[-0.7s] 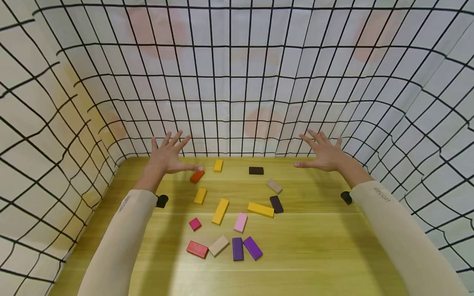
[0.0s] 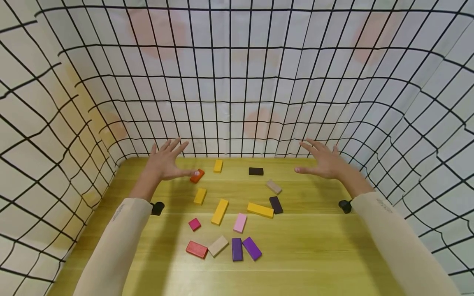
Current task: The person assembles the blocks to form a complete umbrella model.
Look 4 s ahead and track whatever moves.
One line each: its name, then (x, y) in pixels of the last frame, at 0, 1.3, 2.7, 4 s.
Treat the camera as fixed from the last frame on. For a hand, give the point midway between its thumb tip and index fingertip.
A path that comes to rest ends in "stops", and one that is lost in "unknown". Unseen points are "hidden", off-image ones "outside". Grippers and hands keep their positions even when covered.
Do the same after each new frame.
light pink block: (240, 223) (240, 223) (240, 222) (237, 208)
left hand: (196, 156) (219, 191) (244, 222) (241, 207)
right hand: (301, 156) (272, 193) (255, 221) (253, 243)

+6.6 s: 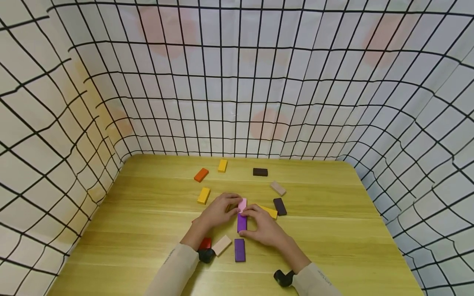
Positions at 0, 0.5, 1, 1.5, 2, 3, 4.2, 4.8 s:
right hand: (243, 222) (246, 222) (246, 222) (247, 218) (246, 216) (246, 236) (246, 245) (246, 243)

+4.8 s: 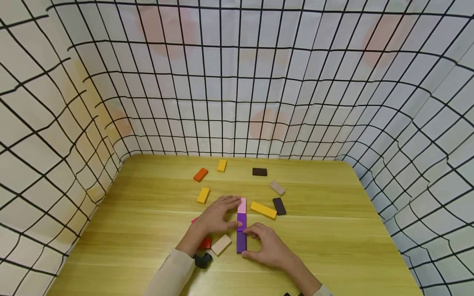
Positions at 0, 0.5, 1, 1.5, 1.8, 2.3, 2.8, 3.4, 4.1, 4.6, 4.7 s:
long yellow block: (264, 210) (264, 210) (264, 210) (264, 210) (264, 210) (264, 210) (264, 210) (263, 210) (259, 202) (254, 194) (254, 194)
left hand: (245, 211) (245, 211) (245, 215) (245, 223) stops
right hand: (246, 243) (245, 243) (245, 243) (246, 242) (247, 241) (249, 236) (260, 215) (261, 208) (257, 200) (253, 191) (253, 192)

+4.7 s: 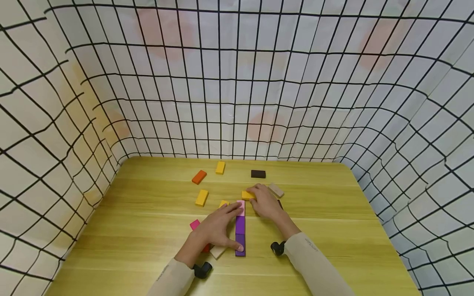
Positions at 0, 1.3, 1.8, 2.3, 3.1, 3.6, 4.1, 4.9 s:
right hand: (251, 194) (248, 195) (248, 195) (247, 199) (244, 219) stops

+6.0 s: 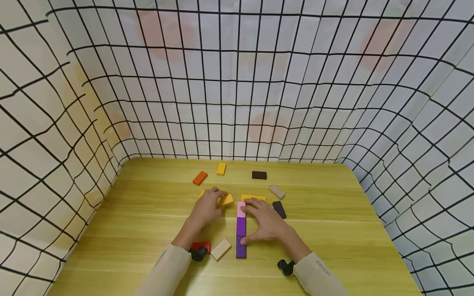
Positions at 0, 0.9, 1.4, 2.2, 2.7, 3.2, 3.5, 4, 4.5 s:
left hand: (229, 200) (237, 197) (238, 197) (240, 197) (241, 203) (246, 220) (247, 221) unknown

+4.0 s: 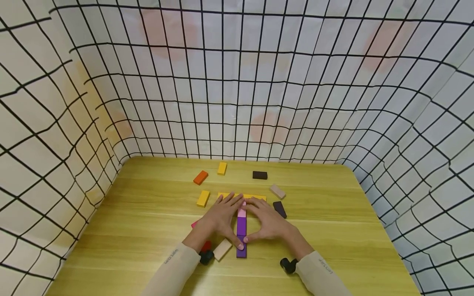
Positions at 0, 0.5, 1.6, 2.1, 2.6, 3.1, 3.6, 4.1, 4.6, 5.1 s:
dark brown block: (280, 210) (280, 210) (275, 208) (273, 201) (271, 196) stops
beige wooden block: (278, 192) (278, 192) (278, 192) (278, 192) (278, 192) (278, 192) (278, 192) (278, 192) (278, 192) (279, 181)
right hand: (246, 220) (265, 205) (275, 207) (273, 199) (271, 194) (270, 193) (271, 194) (271, 194) (273, 191) (280, 187)

